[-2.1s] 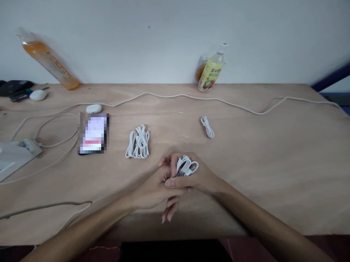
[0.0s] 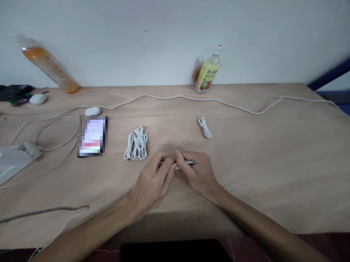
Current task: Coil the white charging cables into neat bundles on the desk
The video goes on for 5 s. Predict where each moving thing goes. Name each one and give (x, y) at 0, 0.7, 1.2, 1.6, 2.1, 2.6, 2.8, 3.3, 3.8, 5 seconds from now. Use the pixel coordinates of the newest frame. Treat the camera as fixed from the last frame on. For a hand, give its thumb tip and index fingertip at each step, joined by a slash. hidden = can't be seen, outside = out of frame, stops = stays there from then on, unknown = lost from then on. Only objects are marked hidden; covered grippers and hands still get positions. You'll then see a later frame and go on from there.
left hand: (173, 165)/(176, 167) (174, 161)/(170, 180) (178, 167)/(178, 168) (178, 164)/(179, 176) (179, 167)/(179, 170) (177, 164)/(176, 180) (176, 165)/(180, 169) (178, 166)/(174, 166) (176, 165)/(182, 171) (176, 165)/(179, 174)

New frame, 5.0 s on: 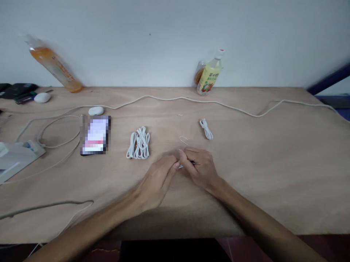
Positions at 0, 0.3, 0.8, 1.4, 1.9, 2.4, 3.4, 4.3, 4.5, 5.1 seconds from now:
left hand: (178, 165)/(181, 174) (182, 166)/(179, 159) (180, 165)/(176, 165) (179, 168)/(181, 174) (181, 167)/(179, 162) (179, 166)/(177, 170) unknown
right hand: (180, 151)/(187, 169) (179, 149)/(189, 167) (178, 152)/(188, 168) (179, 152)/(185, 171) (178, 148)/(191, 168) (176, 152)/(183, 170) (176, 155)/(185, 172) (177, 154)/(181, 171) (177, 153)/(185, 171) (175, 153)/(179, 174)

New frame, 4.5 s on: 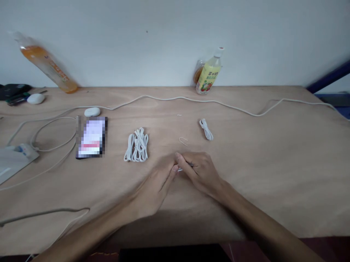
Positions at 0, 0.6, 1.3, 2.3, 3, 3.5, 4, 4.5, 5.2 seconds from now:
white charging cable: (179, 169) (180, 171) (180, 169) (169, 152) (172, 157) (165, 150) (166, 151) stops
white twist tie: (183, 140) (183, 140) (183, 140) (182, 141) (172, 149) (168, 155) (168, 156) (166, 159) (164, 161)
left hand: (178, 169)/(188, 173) (176, 168)/(180, 182) (179, 168)/(189, 168) (166, 154)/(162, 170) (169, 161)/(168, 170) (162, 156)/(162, 168) (162, 152)/(162, 167) (166, 147)/(158, 169) (169, 150)/(153, 171)
right hand: (177, 155)/(185, 174) (175, 155)/(179, 177) (177, 154)/(189, 172) (185, 142)/(183, 145) (176, 152)/(175, 155) (174, 155)/(171, 159) (171, 157)/(170, 161) (170, 158)/(170, 162) (165, 163)/(166, 164)

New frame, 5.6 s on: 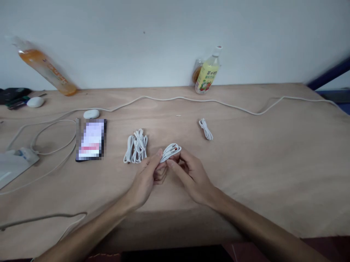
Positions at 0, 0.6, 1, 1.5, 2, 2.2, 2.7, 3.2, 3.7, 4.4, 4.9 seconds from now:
white charging cable: (166, 155) (167, 154) (169, 152) (168, 152) (173, 157) (178, 159) (175, 154) (171, 154) (172, 160) stops
white twist tie: (165, 161) (167, 159) (168, 158) (168, 157) (171, 155) (173, 154) (176, 152) (173, 156) stops
left hand: (166, 148)/(153, 172) (166, 147)/(159, 172) (169, 150)/(161, 170) (168, 149)/(165, 164) (168, 159)/(174, 161) (168, 160)/(173, 158) (170, 159)/(179, 154) (173, 158)/(170, 144) (166, 165)/(177, 163) (169, 151)/(172, 152) (174, 156)/(174, 155)
right hand: (168, 161)/(166, 164) (172, 160)/(164, 162) (173, 159)/(167, 164) (171, 158)/(170, 166) (172, 156)/(178, 162) (175, 153)/(178, 160) (177, 152)/(177, 161) (175, 156)/(177, 166) (172, 152)/(179, 162) (177, 155)/(175, 165) (176, 157)/(173, 165)

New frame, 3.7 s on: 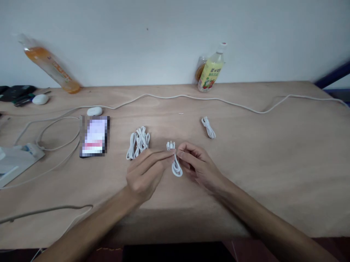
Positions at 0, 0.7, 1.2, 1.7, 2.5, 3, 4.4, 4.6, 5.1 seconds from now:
white charging cable: (174, 157) (173, 156) (173, 156) (173, 155) (173, 149) (173, 153) (174, 155) stops
left hand: (168, 162)/(179, 161) (172, 149)/(174, 150) (177, 153)/(177, 152) (175, 152)/(174, 151) (172, 153)/(171, 149) (176, 153)/(174, 150) (181, 156)/(177, 150) (180, 155)/(175, 151) (182, 161)/(174, 152)

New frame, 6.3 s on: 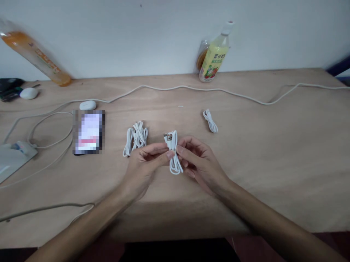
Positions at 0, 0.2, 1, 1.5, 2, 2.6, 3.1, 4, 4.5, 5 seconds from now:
left hand: (180, 153)/(177, 148) (180, 151)/(178, 146) (178, 152)/(174, 149) (179, 153)/(175, 149) (177, 149)/(177, 149) (178, 147)/(182, 151) (179, 150)/(180, 151) (179, 153)/(175, 146) (179, 153)/(173, 144) (164, 145)/(168, 144)
right hand: (175, 146)/(178, 150) (176, 146)/(178, 146) (176, 149)/(176, 152) (182, 155)/(175, 155) (180, 149)/(178, 153) (183, 142)/(178, 137) (180, 138)/(180, 144) (178, 142)/(180, 148) stops

